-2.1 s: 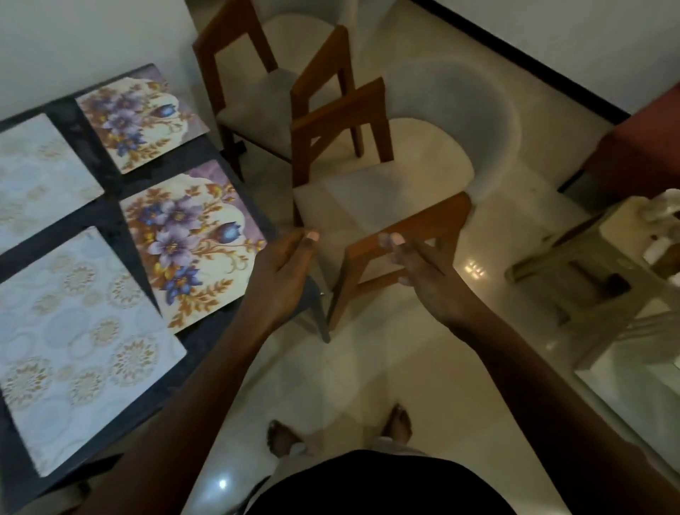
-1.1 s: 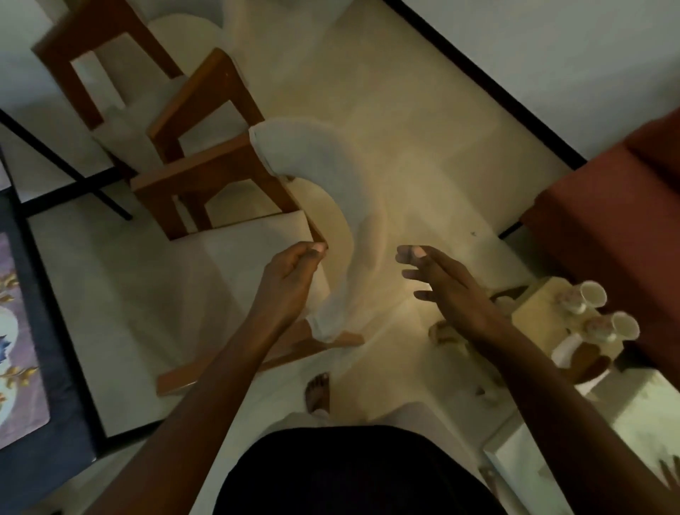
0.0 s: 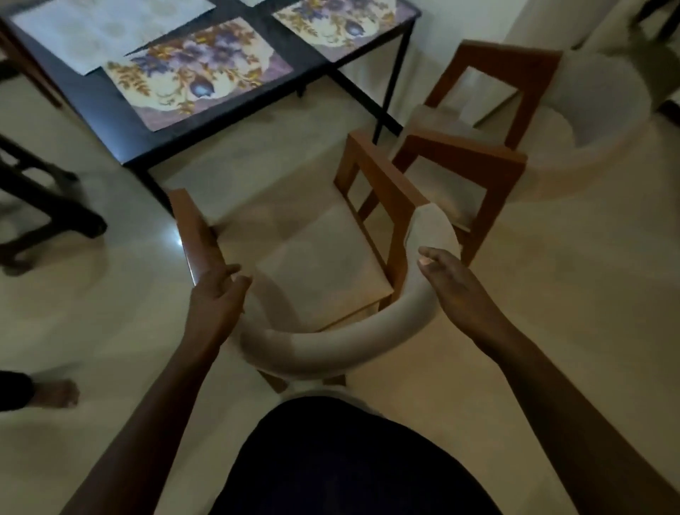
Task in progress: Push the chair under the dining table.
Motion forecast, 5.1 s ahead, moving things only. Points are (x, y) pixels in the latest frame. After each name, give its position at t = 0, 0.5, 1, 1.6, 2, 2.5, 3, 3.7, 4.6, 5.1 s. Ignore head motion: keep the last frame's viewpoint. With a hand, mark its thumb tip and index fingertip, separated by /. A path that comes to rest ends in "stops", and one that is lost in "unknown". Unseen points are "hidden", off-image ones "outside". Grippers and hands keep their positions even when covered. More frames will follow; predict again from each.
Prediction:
wooden armchair with beige upholstery: (319, 271) (318, 272) (331, 255) (323, 238) (323, 240) (324, 239) (329, 232) (339, 229) stops
wooden armchair with beige upholstery: (494, 143) (494, 143) (494, 143) (494, 143) (494, 143) (494, 143) (494, 143) (494, 143) (485, 154) (474, 155)
left hand: (247, 274)/(240, 266) (236, 297)/(204, 310) (265, 297)/(243, 310) (265, 275)/(243, 286) (267, 276)/(245, 286) (269, 278)/(247, 287) (328, 229)/(289, 218) (590, 147)/(542, 145) (573, 138)/(531, 167) (539, 151)/(513, 167)
right hand: (424, 258)/(419, 246) (416, 249)/(441, 233) (432, 207)/(437, 191) (419, 185)/(422, 175) (416, 194)/(427, 181) (418, 192)/(428, 175) (427, 176)/(434, 175) (638, 119)/(623, 114) (597, 73)/(591, 52) (572, 69)/(564, 61)

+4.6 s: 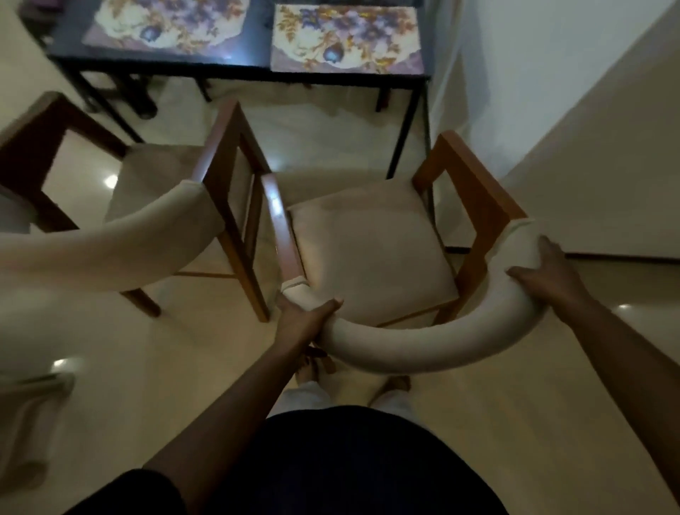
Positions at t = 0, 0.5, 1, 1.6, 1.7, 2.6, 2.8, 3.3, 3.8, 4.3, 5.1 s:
wooden armchair with beige upholstery: (382, 265) (377, 261) (356, 235) (349, 220) (349, 221) (350, 220) (363, 208) stops
left hand: (340, 301)/(289, 293) (312, 285)/(279, 278) (261, 223)/(241, 212) (248, 199)/(229, 191) (248, 200)/(227, 191) (258, 203)/(224, 180) (260, 198)/(237, 179) (152, 216)/(138, 209) outside outside outside
right hand: (505, 268)/(539, 239) (504, 243)/(520, 229) (458, 227)/(477, 218) (439, 209)/(463, 201) (439, 208)/(463, 203) (414, 210)/(439, 196) (371, 201)/(395, 190) (227, 196)/(234, 175) outside/(7, 214) outside outside

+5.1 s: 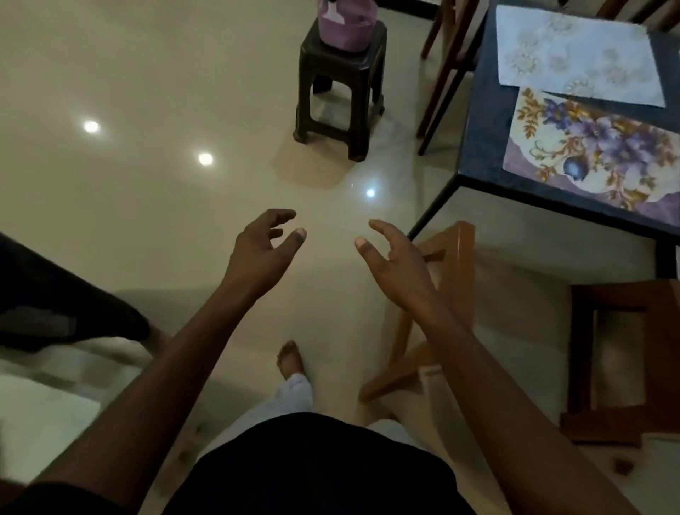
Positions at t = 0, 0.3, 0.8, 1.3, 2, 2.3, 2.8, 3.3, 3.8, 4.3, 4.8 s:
wooden armchair with beige upholstery: (462, 37) (462, 37) (462, 37) (462, 37) (462, 37) (462, 37) (462, 37) (462, 37) outside outside outside
left hand: (301, 228)/(294, 212) (247, 123)/(245, 110) outside outside outside outside outside outside outside outside outside
right hand: (358, 239)/(369, 219) (306, 146)/(322, 135) outside outside outside outside outside outside outside outside outside

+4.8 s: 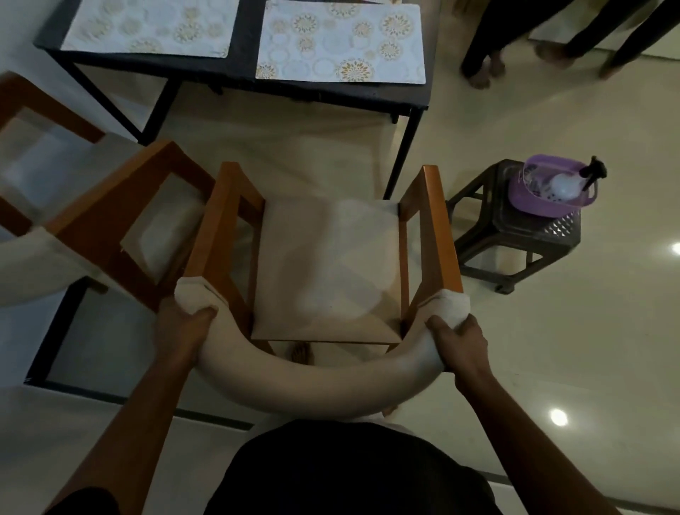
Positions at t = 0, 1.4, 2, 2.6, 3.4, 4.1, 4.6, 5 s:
wooden armchair with beige upholstery: (327, 289) (308, 247) (310, 241) (304, 234) stops
wooden armchair with beige upholstery: (69, 202) (69, 202) (69, 202) (69, 202) (69, 202) (56, 208) (90, 204) (111, 204)
left hand: (215, 296)/(182, 303) (189, 229)/(167, 227) (196, 221)/(172, 226) (159, 202)/(149, 182) outside outside outside outside
right hand: (432, 316)/(458, 312) (388, 278)/(411, 284) (389, 269)/(415, 277) (291, 232)/(333, 223) (19, 193)/(48, 176) (3, 235)/(75, 235) (76, 217)/(128, 200) (106, 203)/(150, 181)

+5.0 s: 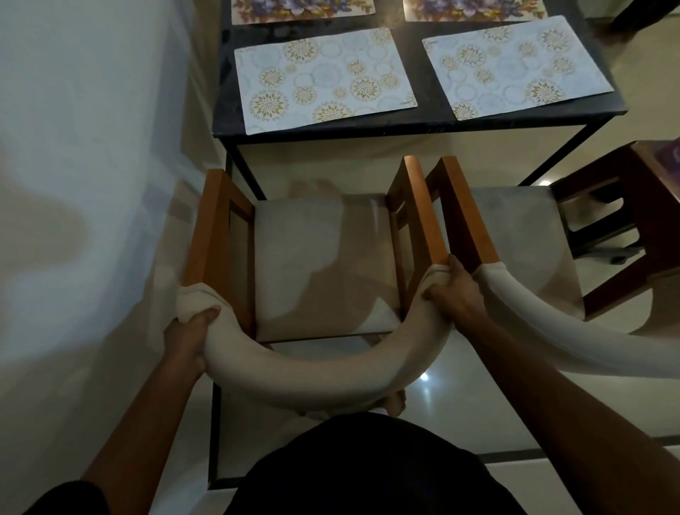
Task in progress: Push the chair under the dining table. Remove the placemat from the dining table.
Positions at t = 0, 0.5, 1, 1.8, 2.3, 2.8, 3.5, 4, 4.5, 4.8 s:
wooden armchair with beige upholstery: (322, 282) (321, 282) (317, 286) (349, 250) stops
left hand: (218, 301)/(194, 312) (214, 301)/(191, 310) (208, 304)/(178, 316) (379, 311)/(369, 289) (585, 320)/(575, 293) outside outside outside outside outside
right hand: (425, 289)/(451, 254) (425, 291)/(448, 258) (416, 300)/(443, 265) (453, 319)/(464, 300) outside outside outside outside outside outside

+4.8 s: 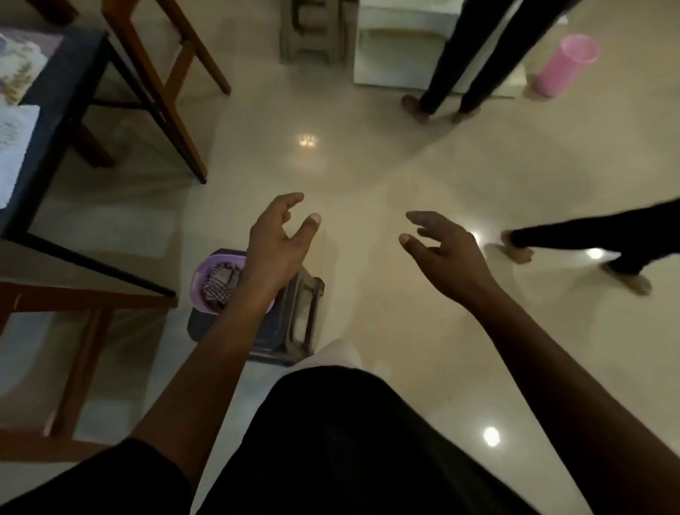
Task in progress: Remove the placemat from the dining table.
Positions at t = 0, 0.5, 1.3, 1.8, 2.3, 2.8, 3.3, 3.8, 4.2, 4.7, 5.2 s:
purple floral placemat: (23, 64) (23, 64) (23, 64) (23, 64) (23, 64) outside outside outside outside outside outside
left hand: (314, 212)/(302, 192) (260, 108)/(243, 104) (87, 26)/(70, 48) (2, 41)/outside outside outside outside outside outside outside outside
right hand: (403, 234)/(405, 214) (337, 100)/(333, 89) outside outside outside outside/(9, 29) (0, 24)/(15, 33) outside outside outside outside

